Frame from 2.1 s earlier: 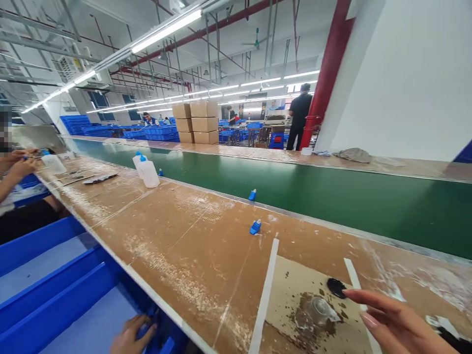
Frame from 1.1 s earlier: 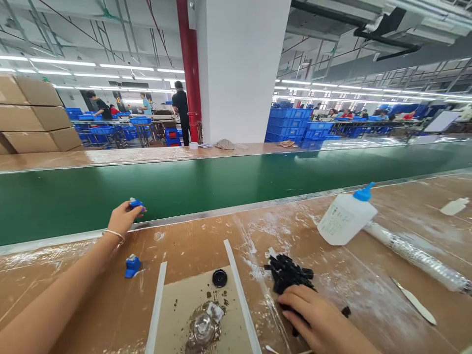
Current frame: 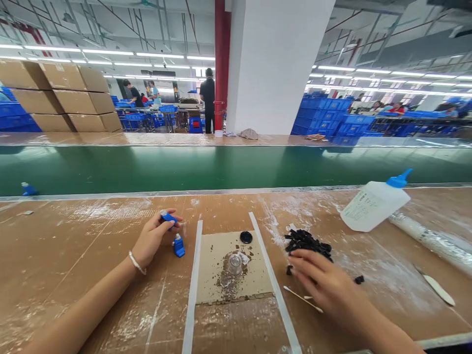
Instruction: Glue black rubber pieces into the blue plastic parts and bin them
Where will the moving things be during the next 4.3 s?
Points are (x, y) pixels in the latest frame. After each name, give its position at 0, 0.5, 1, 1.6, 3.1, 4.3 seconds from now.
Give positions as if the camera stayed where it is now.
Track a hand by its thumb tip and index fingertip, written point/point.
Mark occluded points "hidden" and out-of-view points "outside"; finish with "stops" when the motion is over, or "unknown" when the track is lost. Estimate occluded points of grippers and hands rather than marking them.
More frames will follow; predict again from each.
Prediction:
blue plastic part with white tip: (170, 218) (167, 228) (172, 229) (174, 227) (158, 211) (212, 257)
white glue bottle with blue nozzle: (373, 205) (363, 199) (278, 227) (275, 224) (347, 213) (347, 213)
left hand: (175, 220)/(175, 212) (171, 232)/(174, 230) (174, 233)/(175, 231) (175, 232)/(179, 224) (161, 210)/(161, 205) (204, 258)/(210, 245)
right hand: (304, 264)/(293, 255) (341, 201)/(362, 191) (294, 225)/(277, 214) (287, 222)/(265, 220) (317, 274)/(305, 269) (241, 266)/(234, 257)

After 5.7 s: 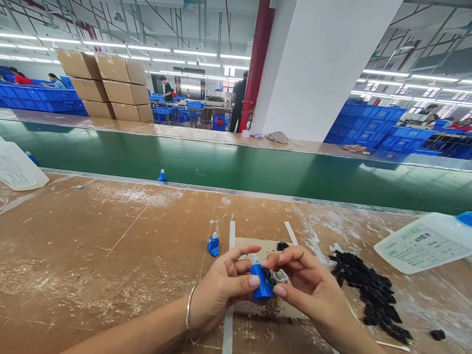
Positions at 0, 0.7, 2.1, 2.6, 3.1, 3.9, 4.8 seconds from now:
blue plastic part with white tip: (260, 281) (263, 281) (260, 290) (157, 257) (135, 235) stops
blue plastic part with white tip: (162, 176) (162, 176) (162, 176) (162, 176) (162, 176) (222, 180) (222, 213)
small black rubber piece: (268, 278) (268, 279) (261, 289) hidden hidden hidden hidden
left hand: (263, 281)/(261, 250) (264, 281)/(265, 252) (277, 308)/(279, 272) (169, 257)/(178, 244) (206, 187)/(201, 175) (220, 185)/(215, 181) (221, 214)/(215, 205)
right hand: (276, 285)/(281, 266) (276, 275)/(275, 268) unknown

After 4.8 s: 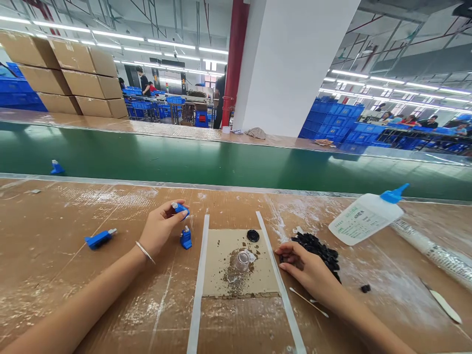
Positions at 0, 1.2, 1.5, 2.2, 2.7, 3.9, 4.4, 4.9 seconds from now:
blue plastic part with white tip: (181, 209) (207, 240) (221, 262) (220, 266) (222, 267) (203, 250) (128, 251) (117, 250)
small black rubber piece: (283, 259) (244, 256) (240, 254) (228, 263) (230, 268) (200, 254) hidden hidden
left hand: (189, 211)/(185, 203) (211, 242)/(213, 231) (224, 262)/(226, 238) (225, 264)/(228, 242) (226, 267)/(232, 242) (209, 248)/(220, 233) (125, 258)/(141, 239) (124, 246)/(131, 237)
right hand: (284, 261)/(278, 252) (251, 259)/(243, 232) (245, 260)/(249, 225) (235, 271)/(231, 233) (232, 260)/(227, 242) (297, 238)/(288, 240) (292, 250)/(291, 254) (297, 265)/(291, 264)

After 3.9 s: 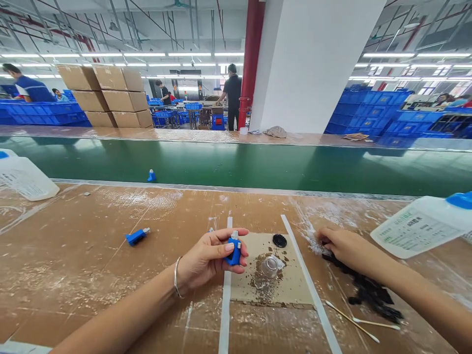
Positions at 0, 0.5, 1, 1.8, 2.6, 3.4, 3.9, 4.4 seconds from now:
blue plastic part with white tip: (211, 232) (211, 232) (211, 232) (217, 236) (251, 273) (252, 274) (241, 268) (236, 260)
blue plastic part with white tip: (234, 251) (161, 247) (153, 245) (139, 241) stops
small black rubber piece: hidden hidden hidden (273, 264) (267, 266) (258, 272) (239, 269) (232, 265)
left hand: (238, 249)/(248, 234) (159, 253)/(172, 236) (158, 241)/(163, 234) (221, 238)/(226, 228) (252, 272)/(249, 250) (251, 274)/(253, 251) (245, 256)/(252, 250) (242, 253)/(244, 249)
right hand: (331, 243)/(320, 245) (327, 257)/(325, 261) (333, 274)/(325, 272) (282, 270)/(270, 260) (274, 271)/(273, 249) (265, 271)/(261, 265) (313, 272)/(307, 263) (396, 279)/(386, 269)

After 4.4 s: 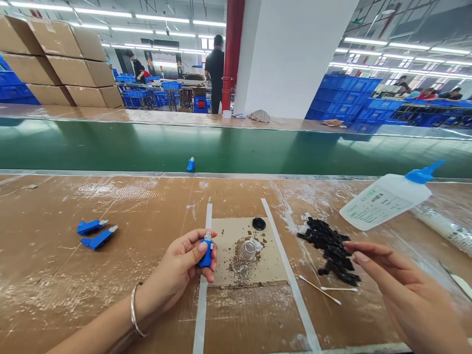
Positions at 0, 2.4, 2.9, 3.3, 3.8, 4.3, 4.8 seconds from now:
blue plastic part with white tip: (206, 253) outside outside hidden hidden hidden hidden
blue plastic part with white tip: (191, 165) (191, 165) (191, 165) (191, 165) (194, 203) stops
left hand: (215, 244)/(218, 238) outside outside outside (202, 203)/(190, 193) (195, 202)/(192, 194) (201, 203)/(195, 190)

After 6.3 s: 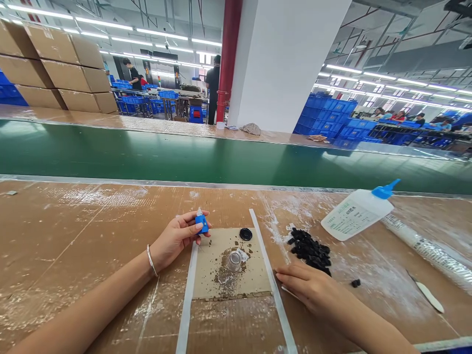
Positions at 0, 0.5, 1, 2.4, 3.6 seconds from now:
blue plastic part with white tip: (201, 223) (206, 231) (205, 231) (222, 254) (218, 253)
small black rubber piece: (270, 273) (263, 268) (233, 260) (224, 254) (220, 255)
left hand: (205, 225)/(209, 215) (211, 233)/(214, 220) (210, 233)/(206, 224) (223, 258)/(227, 238) (224, 269)/(223, 222)
right hand: (288, 280)/(273, 279) (269, 271)/(259, 260) (239, 265)/(225, 252) (232, 257)/(224, 247) (234, 251)/(234, 234)

